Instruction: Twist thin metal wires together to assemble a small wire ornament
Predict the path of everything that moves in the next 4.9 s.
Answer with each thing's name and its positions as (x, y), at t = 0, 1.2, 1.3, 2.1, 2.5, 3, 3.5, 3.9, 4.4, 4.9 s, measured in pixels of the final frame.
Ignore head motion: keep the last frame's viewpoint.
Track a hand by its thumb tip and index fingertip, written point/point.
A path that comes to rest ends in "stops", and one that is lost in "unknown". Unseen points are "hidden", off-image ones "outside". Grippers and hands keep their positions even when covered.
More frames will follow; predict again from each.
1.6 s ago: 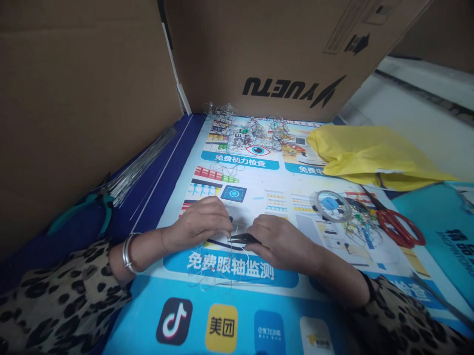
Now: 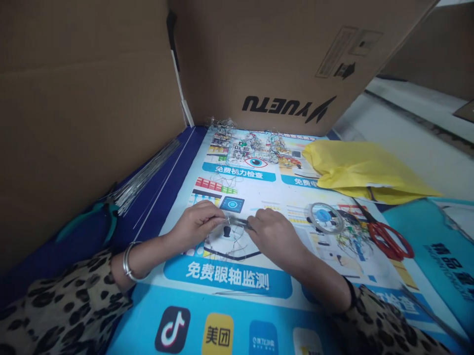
yellow-handled pliers: (250, 225) (269, 214) (269, 216) (257, 234) (257, 234) (256, 235) (253, 236) (250, 234) (247, 232) (246, 234)
small twisted wire ornament: (229, 223) (208, 228) (208, 230) (226, 232) (225, 232) (225, 234) (226, 230) (228, 231) (225, 230) (224, 235)
left hand: (224, 219)/(226, 222) (189, 220)/(196, 204) (182, 221)/(194, 209) (207, 238)/(215, 230) (202, 240)/(211, 233) (202, 236)/(211, 225) (209, 230)/(215, 216) (212, 233)/(222, 224) (209, 235)/(214, 223) (210, 239)/(213, 229)
right hand: (248, 228)/(251, 228) (261, 216)/(264, 206) (260, 217)/(263, 208) (257, 238)/(258, 233) (258, 240)/(258, 233) (256, 241)/(255, 228) (251, 241)/(249, 226) (247, 238)/(244, 224) stops

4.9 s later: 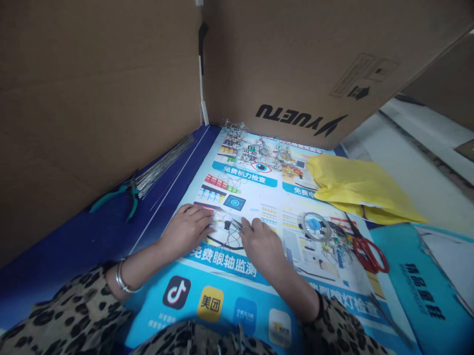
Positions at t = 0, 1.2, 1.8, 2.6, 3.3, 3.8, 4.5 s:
yellow-handled pliers: (244, 229) (267, 219) (269, 227) stops
small twisted wire ornament: (225, 227) (239, 215) (238, 222) (238, 222) (235, 227) (236, 225) (236, 223)
left hand: (213, 229)/(216, 220) (231, 204)/(237, 206) (223, 226)/(231, 208) (219, 221)/(226, 206) (224, 234)/(225, 217) stops
right hand: (243, 233)/(244, 219) (263, 221)/(265, 209) (246, 237)/(249, 219) (251, 234)/(248, 218) (247, 234)/(248, 219) (248, 231)/(247, 220) (248, 222)/(243, 213)

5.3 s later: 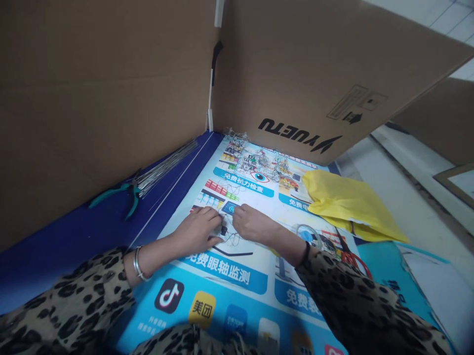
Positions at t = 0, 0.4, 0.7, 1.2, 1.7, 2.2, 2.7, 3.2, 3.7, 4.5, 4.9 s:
small twisted wire ornament: (230, 228) (235, 227) (235, 226) (235, 222) (241, 225) hidden hidden hidden hidden (228, 270) (229, 248)
left hand: (221, 241)/(221, 227) (220, 240)/(222, 226) (221, 240)/(221, 226) (223, 241)/(231, 221) (223, 241)/(233, 221) (244, 243)/(254, 227) (242, 239)/(246, 214) (233, 220)/(233, 200) (233, 216)/(231, 195) (219, 266)/(212, 268) (226, 247)/(221, 252)
right hand: (236, 224)/(238, 227) (237, 210)/(239, 214) (235, 208)/(238, 211) (233, 206)/(238, 208) (252, 211)/(252, 209) (259, 236)/(260, 222) (260, 235)/(263, 222) (262, 236)/(265, 223) (260, 236)/(263, 223) (238, 292)/(234, 294) (233, 272)/(231, 267)

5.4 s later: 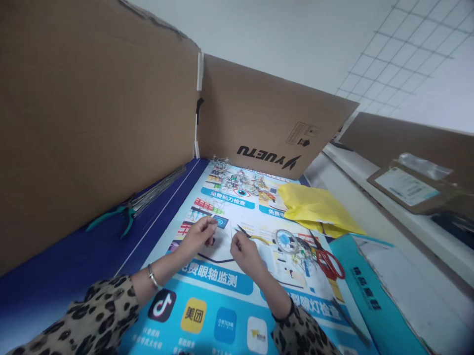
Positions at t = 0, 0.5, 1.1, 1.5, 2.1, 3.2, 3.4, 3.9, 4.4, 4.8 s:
small twisted wire ornament: (223, 232) (231, 234) (231, 240) (230, 236) (227, 242) (231, 236) (233, 237) (233, 238) (235, 236) (236, 232)
left hand: (217, 225)/(217, 224) (231, 231)/(233, 233) (227, 238)/(230, 243) (224, 240)/(232, 243) (230, 245)/(233, 244) (230, 245)/(233, 234) (230, 245)/(233, 239) (228, 243)/(231, 235) (228, 237)/(229, 232) (225, 239)/(228, 232)
right hand: (235, 245)/(233, 247) (229, 239)/(228, 242) (233, 244)/(228, 243) (234, 240)/(229, 229) (232, 243)/(224, 244) (237, 235)/(237, 238) (239, 233)/(237, 237) (241, 232)/(239, 240) (241, 233)/(239, 241) (252, 224)/(250, 230)

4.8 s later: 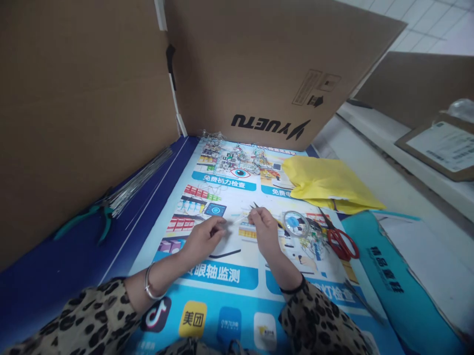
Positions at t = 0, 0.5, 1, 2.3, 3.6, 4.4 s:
small twisted wire ornament: (235, 223) (232, 233) (228, 230) (226, 231) (224, 232) (231, 232)
left hand: (222, 232)/(226, 223) (219, 239)/(226, 239) (217, 228)/(224, 226) (224, 233)/(222, 235) stops
right hand: (254, 212)/(251, 218) (242, 221)/(243, 231) (234, 230)/(240, 242) (235, 238)/(227, 231) (229, 236)/(228, 234) (281, 224)/(278, 223)

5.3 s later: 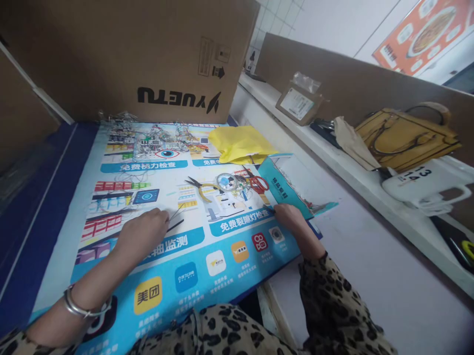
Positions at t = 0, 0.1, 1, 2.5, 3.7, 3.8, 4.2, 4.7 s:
small twisted wire ornament: (173, 214) (173, 215) (157, 235) hidden hidden hidden hidden hidden
small dark metal snips: (272, 208) (270, 207) (224, 207) (188, 210) (188, 225) (186, 228) (183, 221) (168, 217)
long thin silver wire: (19, 218) (19, 218) (19, 218) (19, 218) (30, 192) (27, 191) (96, 241) (157, 225)
left hand: (168, 220)/(165, 225) (166, 221)/(164, 226) (146, 248)/(152, 248) (52, 277)/(58, 280) (6, 263)/(3, 268) (8, 264)/(7, 268) (69, 259)/(76, 256) (171, 224)/(181, 226)
right hand: (277, 212)/(276, 214) (274, 209)/(274, 212) (227, 216)/(225, 213) (196, 214)/(198, 216) (196, 229)/(199, 225) (199, 227)/(198, 227) (196, 224)/(194, 222) (179, 221)/(180, 222)

